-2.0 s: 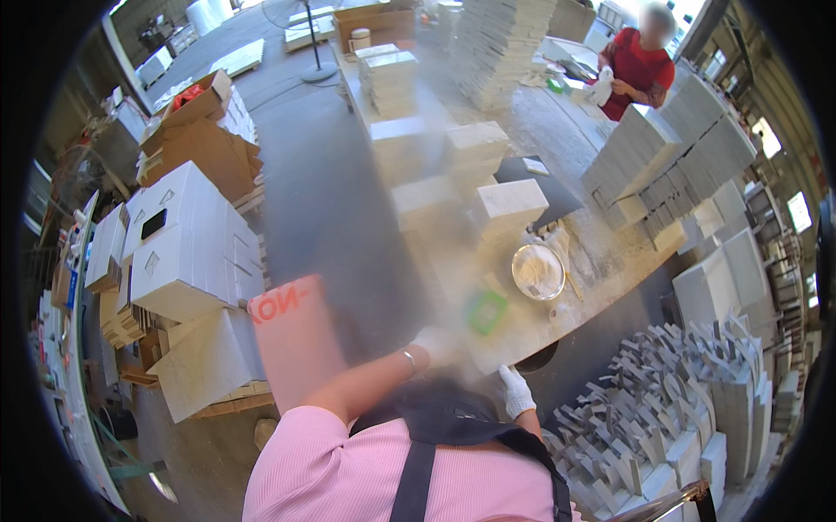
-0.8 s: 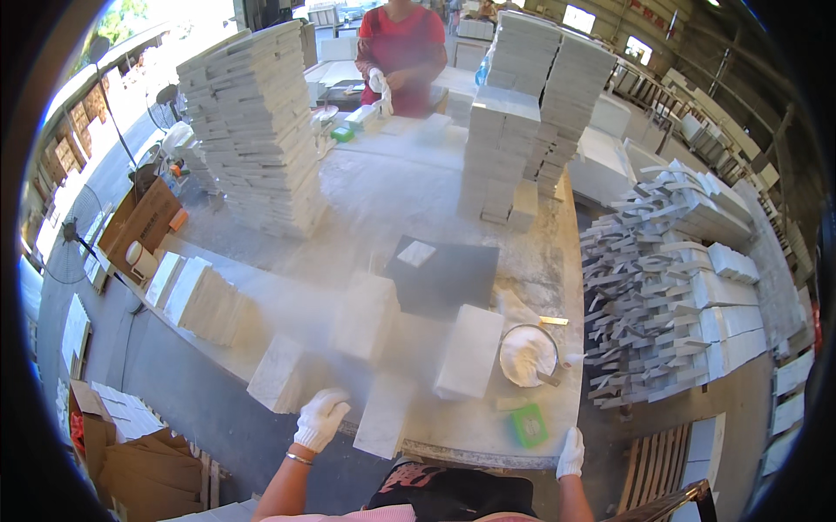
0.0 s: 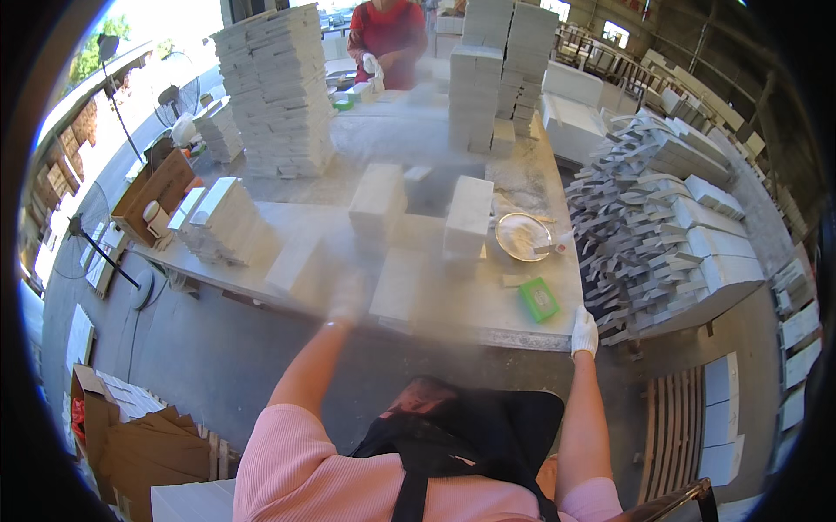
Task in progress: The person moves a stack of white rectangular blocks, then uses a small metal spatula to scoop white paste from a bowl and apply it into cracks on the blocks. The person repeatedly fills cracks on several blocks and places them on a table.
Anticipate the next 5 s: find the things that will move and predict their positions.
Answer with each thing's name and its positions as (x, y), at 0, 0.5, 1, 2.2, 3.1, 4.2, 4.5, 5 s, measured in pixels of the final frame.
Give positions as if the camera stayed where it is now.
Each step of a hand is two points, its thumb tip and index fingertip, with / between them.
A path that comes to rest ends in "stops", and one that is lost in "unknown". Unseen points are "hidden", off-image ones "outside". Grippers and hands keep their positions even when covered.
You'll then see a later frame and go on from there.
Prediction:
left hand: (363, 282)/(362, 277) (371, 288)/(370, 285) (374, 292)/(372, 288) (426, 269)/(407, 241) (413, 269)/(408, 260) (424, 263)/(418, 261) stops

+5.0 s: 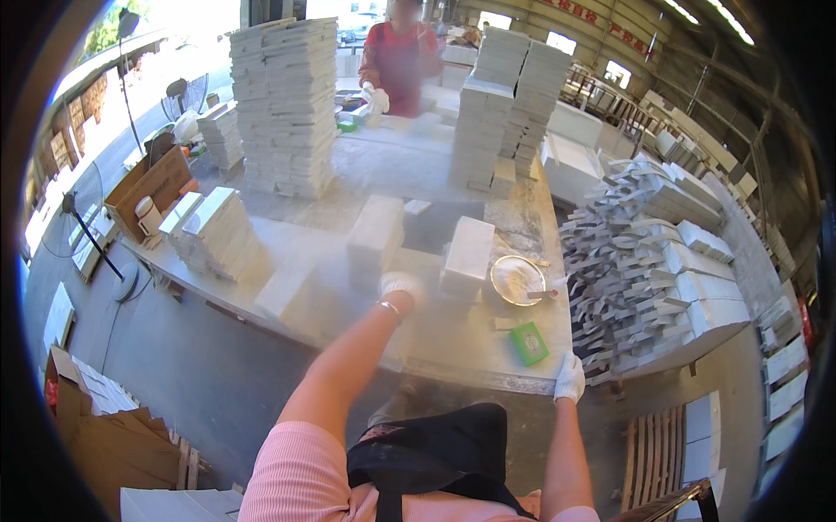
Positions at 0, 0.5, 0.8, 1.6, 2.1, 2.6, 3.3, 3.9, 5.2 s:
left hand: (416, 300)/(411, 296) (421, 293)/(416, 292) (423, 292)/(416, 289) (430, 292)/(419, 292) (427, 295)/(413, 300) (427, 290)/(408, 291) (400, 356)/(402, 327) (490, 257)/(484, 231) (500, 263)/(481, 229)
right hand: (571, 352)/(568, 357) (572, 349)/(568, 353) (572, 348)/(570, 353) (573, 355)/(571, 358) (571, 359)/(571, 363) (567, 352)/(566, 357) (555, 347)/(554, 353) (565, 351)/(567, 353) (575, 355)/(573, 358)

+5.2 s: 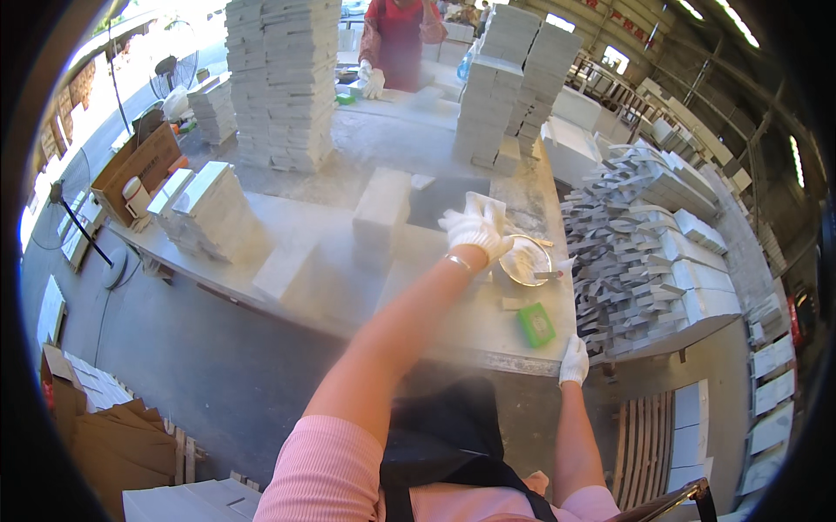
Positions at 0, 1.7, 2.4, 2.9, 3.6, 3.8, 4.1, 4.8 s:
white rectangular marble tile: (482, 219) (462, 388) (461, 386) (470, 386) (470, 391) (468, 392) (468, 390) (460, 372)
left hand: (508, 242)/(488, 207) (461, 376)/(456, 364) (458, 376)/(454, 359) (448, 363)/(463, 352) (450, 370)/(468, 358) (448, 370)/(466, 358) (448, 367)/(462, 356) (442, 351)/(455, 339)
right hand: (576, 336)/(572, 339) (484, 389)/(482, 367) (516, 355)/(518, 338) (498, 380)/(486, 377) (499, 387)/(486, 376) (495, 387)/(485, 380) (495, 385)/(486, 380) (476, 399)/(470, 382)

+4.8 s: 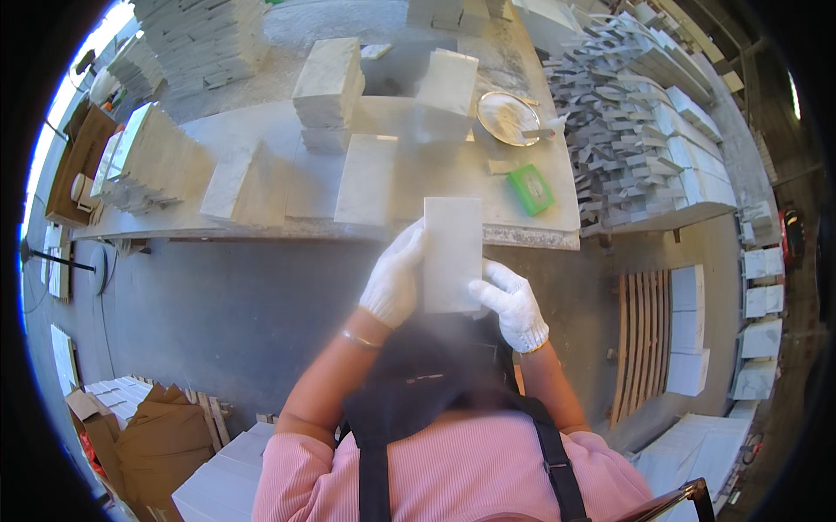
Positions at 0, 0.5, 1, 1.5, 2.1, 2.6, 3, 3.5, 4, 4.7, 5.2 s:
white rectangular marble tile: (452, 254) (442, 260) (421, 206) (375, 174) (369, 168) stops
white rectangular marble tile: (448, 81) (448, 81) (448, 81) (448, 81) (448, 81) (448, 81) (439, 113) (452, 226) (476, 269) (465, 237) (484, 259)
left hand: (427, 232)/(440, 215) (408, 200)/(404, 196) (313, 204)/(311, 190) (366, 196)/(346, 165) (383, 205)/(363, 161) (378, 203)/(361, 161) (389, 179)/(371, 140) (423, 212)/(457, 205) (464, 233)/(504, 237) (452, 227)/(470, 212) (460, 221)/(499, 232)
right hand: (475, 285)/(465, 264) (471, 294)/(463, 267) (449, 233)/(438, 221) (419, 189)/(415, 180) (406, 92)/(436, 62) (429, 88)/(438, 69) (433, 126)/(441, 73) (425, 199)/(441, 143) (460, 223)/(475, 165) (426, 293)/(443, 230) (466, 212)/(487, 155)

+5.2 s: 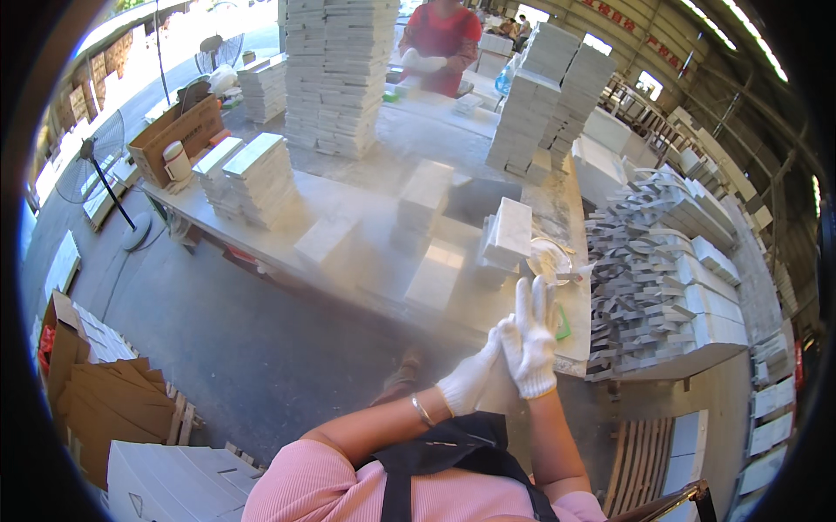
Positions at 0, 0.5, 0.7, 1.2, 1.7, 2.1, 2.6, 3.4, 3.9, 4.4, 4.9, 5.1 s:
white rectangular marble tile: (508, 355) (484, 328) (499, 351) (493, 345) (476, 321) (472, 324) (459, 311) (439, 265) stops
left hand: (497, 326)/(522, 344) (447, 293)/(507, 301) (465, 310)/(518, 323) (455, 308)/(514, 326) (438, 288)/(496, 294) (439, 293)/(491, 298) (428, 282)/(446, 280) (443, 298)/(432, 264) (458, 299)/(457, 263) stops
right hand: (502, 320)/(527, 282) (522, 374)/(547, 339) (527, 379)/(534, 360) (538, 371)/(521, 365) (523, 364)/(501, 367) (490, 366)/(481, 366) (473, 351)/(469, 353) (502, 276)/(503, 275) (485, 221)/(510, 201) (488, 213)/(510, 196) (488, 231)/(502, 213) (488, 209)/(507, 195)

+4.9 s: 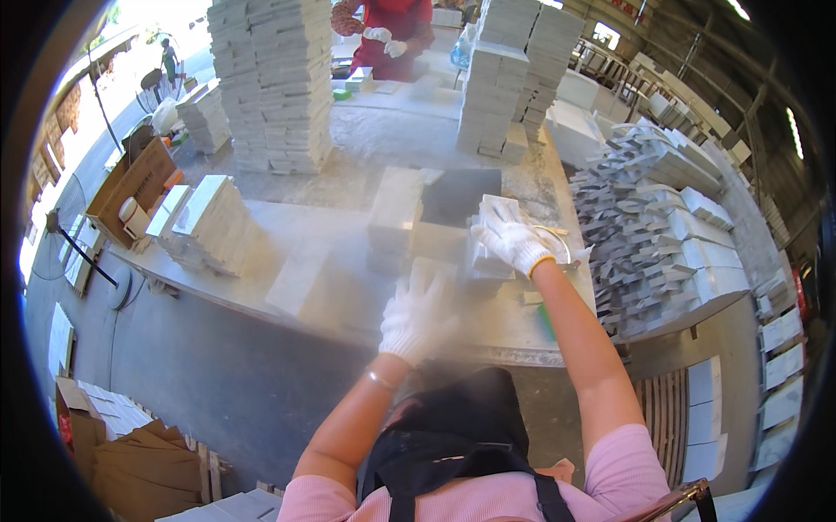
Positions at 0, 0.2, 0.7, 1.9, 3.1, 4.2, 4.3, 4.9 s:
white rectangular marble tile: (498, 226) (498, 226) (498, 226) (508, 326) (512, 370) (428, 293) stops
left hand: (449, 318)/(442, 278) (450, 318)/(445, 277) (450, 313)/(436, 276) (508, 323)/(498, 286) (490, 347)/(502, 330) (422, 387)/(435, 362) (423, 388)/(435, 362) (429, 400)/(437, 380)
right hand: (472, 233)/(483, 207) (469, 208)/(486, 185) (503, 292)/(514, 259) (523, 355)/(520, 359) (533, 369)/(522, 363) (453, 286)/(448, 288) (465, 284)/(461, 285) (465, 214)/(478, 192)

